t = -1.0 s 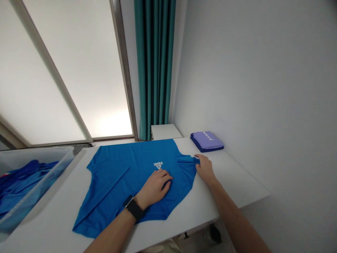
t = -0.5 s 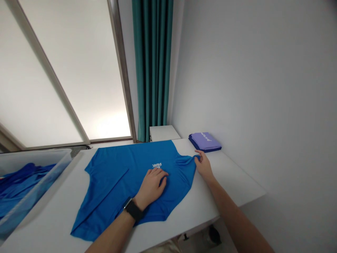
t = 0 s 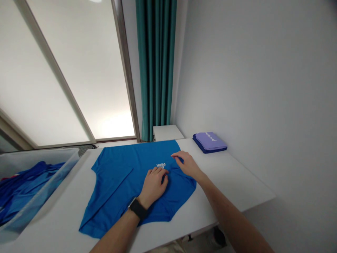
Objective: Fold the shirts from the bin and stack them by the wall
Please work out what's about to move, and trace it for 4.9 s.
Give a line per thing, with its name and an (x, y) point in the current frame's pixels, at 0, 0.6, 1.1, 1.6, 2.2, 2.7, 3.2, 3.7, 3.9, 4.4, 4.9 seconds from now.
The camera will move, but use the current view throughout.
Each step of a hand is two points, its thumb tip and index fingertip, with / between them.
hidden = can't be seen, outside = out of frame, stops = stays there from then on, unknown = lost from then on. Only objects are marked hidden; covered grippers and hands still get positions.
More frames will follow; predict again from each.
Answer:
left hand: (166, 176)/(169, 175) (167, 176)/(170, 175) (175, 166)/(174, 163) (168, 166)/(167, 167) (167, 168)/(168, 168) (166, 164)/(165, 164) (164, 164)/(167, 165) (159, 163)/(160, 163) (164, 166)/(167, 165) (179, 182)/(179, 179) (183, 184)/(181, 180)
right hand: (177, 157)/(172, 156) (189, 156)/(188, 155) (190, 154)/(187, 154) (192, 153)/(188, 150) (186, 155)/(181, 155) (174, 149)/(169, 148) (176, 151)/(173, 147) (175, 152)/(172, 148) (176, 151)/(173, 146) stops

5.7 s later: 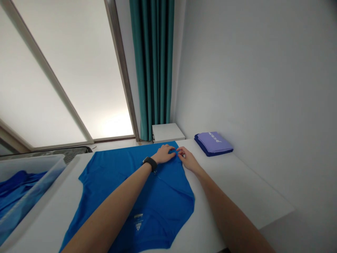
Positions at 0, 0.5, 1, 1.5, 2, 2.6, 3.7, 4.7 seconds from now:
left hand: (174, 153)/(175, 150) (175, 153)/(175, 153) (175, 159)/(175, 149) (160, 170)/(163, 164) (155, 170)/(159, 170) (154, 169)/(158, 170) (154, 168)/(157, 168) (154, 171)/(158, 170)
right hand: (179, 155)/(176, 151) (181, 155)/(178, 152) (180, 157)/(177, 155) (179, 156)/(177, 156) (180, 156)/(177, 156) (181, 156)/(182, 158) (183, 189)/(181, 184) (195, 201)/(189, 202)

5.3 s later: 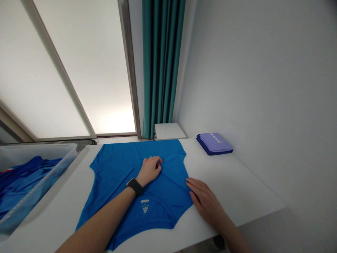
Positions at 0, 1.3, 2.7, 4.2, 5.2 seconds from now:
left hand: (159, 165)/(162, 165) (123, 171)/(126, 172) (136, 170)/(138, 172) (159, 165)/(160, 164) (158, 164)/(160, 166)
right hand: (191, 193)/(183, 183) (177, 152)/(177, 151) (177, 154)/(174, 153) (174, 159)/(172, 155) (176, 181)/(177, 167)

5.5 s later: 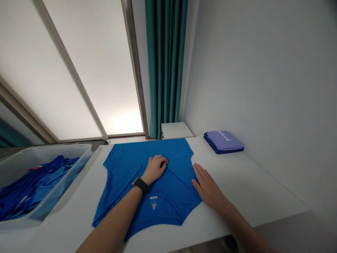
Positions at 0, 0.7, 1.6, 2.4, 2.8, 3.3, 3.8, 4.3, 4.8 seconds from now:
left hand: (165, 162)/(167, 164) (191, 186)/(199, 176) (165, 160)/(164, 162) (164, 162)/(163, 164) (166, 162)/(164, 165) (166, 162)/(164, 164) (166, 162)/(164, 164) (165, 162)/(164, 164) (167, 164)/(168, 162)
right hand: (192, 179)/(192, 165) (202, 198)/(194, 187) (202, 200)/(194, 192) (202, 198)/(195, 192) (197, 192)/(191, 178) (196, 177)/(189, 170) (190, 149)/(190, 152) (191, 150)/(192, 153) (182, 156)/(180, 150)

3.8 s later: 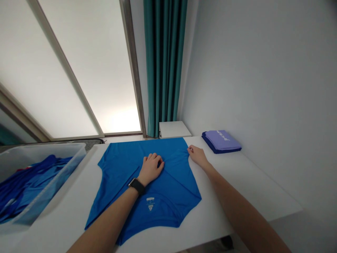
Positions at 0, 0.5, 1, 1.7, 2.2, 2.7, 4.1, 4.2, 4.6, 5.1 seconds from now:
blue T-shirt: (144, 177) (144, 177) (144, 177) (145, 177) (144, 177) (143, 177) (151, 178) stops
left hand: (163, 162)/(161, 164) (163, 162)/(161, 164) (164, 163)/(165, 161) (170, 164)/(173, 158) (185, 163)/(185, 154) (178, 161)/(177, 152) (113, 165)/(114, 155) (106, 162)/(108, 154) (121, 171)/(118, 160) (114, 166)/(112, 158)
right hand: (188, 148)/(188, 151) (189, 149)/(190, 152) (179, 156)/(178, 149) (191, 152)/(190, 145) (185, 156)/(184, 149) (185, 154)/(185, 147) (180, 157)/(181, 149) (183, 154)/(183, 148) (181, 157)/(181, 149) (178, 159)/(180, 150)

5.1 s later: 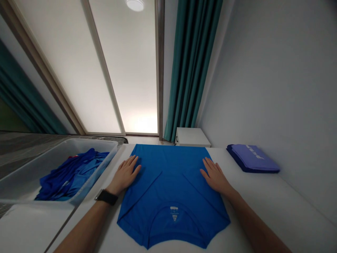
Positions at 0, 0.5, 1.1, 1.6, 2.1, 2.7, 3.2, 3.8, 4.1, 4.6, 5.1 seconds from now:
blue T-shirt: (172, 185) (172, 185) (173, 186) (172, 186) (172, 193) (172, 199) (172, 196) (174, 190) (174, 186) (174, 185) (176, 188)
left hand: (140, 167)/(139, 158) (135, 165)/(134, 158) (141, 165)/(140, 156) (156, 201)/(158, 180) (154, 210)/(157, 186) (155, 216)/(157, 192) (155, 179)/(154, 166) (149, 163)/(150, 156) (139, 155)/(140, 151) (137, 143)/(139, 142) (136, 144)/(140, 145)
right hand: (201, 170)/(203, 161) (206, 169)/(207, 161) (206, 167)/(205, 159) (184, 201)/(184, 181) (185, 214)/(185, 189) (186, 221)/(185, 194) (181, 187)/(180, 173) (173, 172)/(170, 162) (160, 167)/(158, 159) (159, 167)/(158, 160) unknown

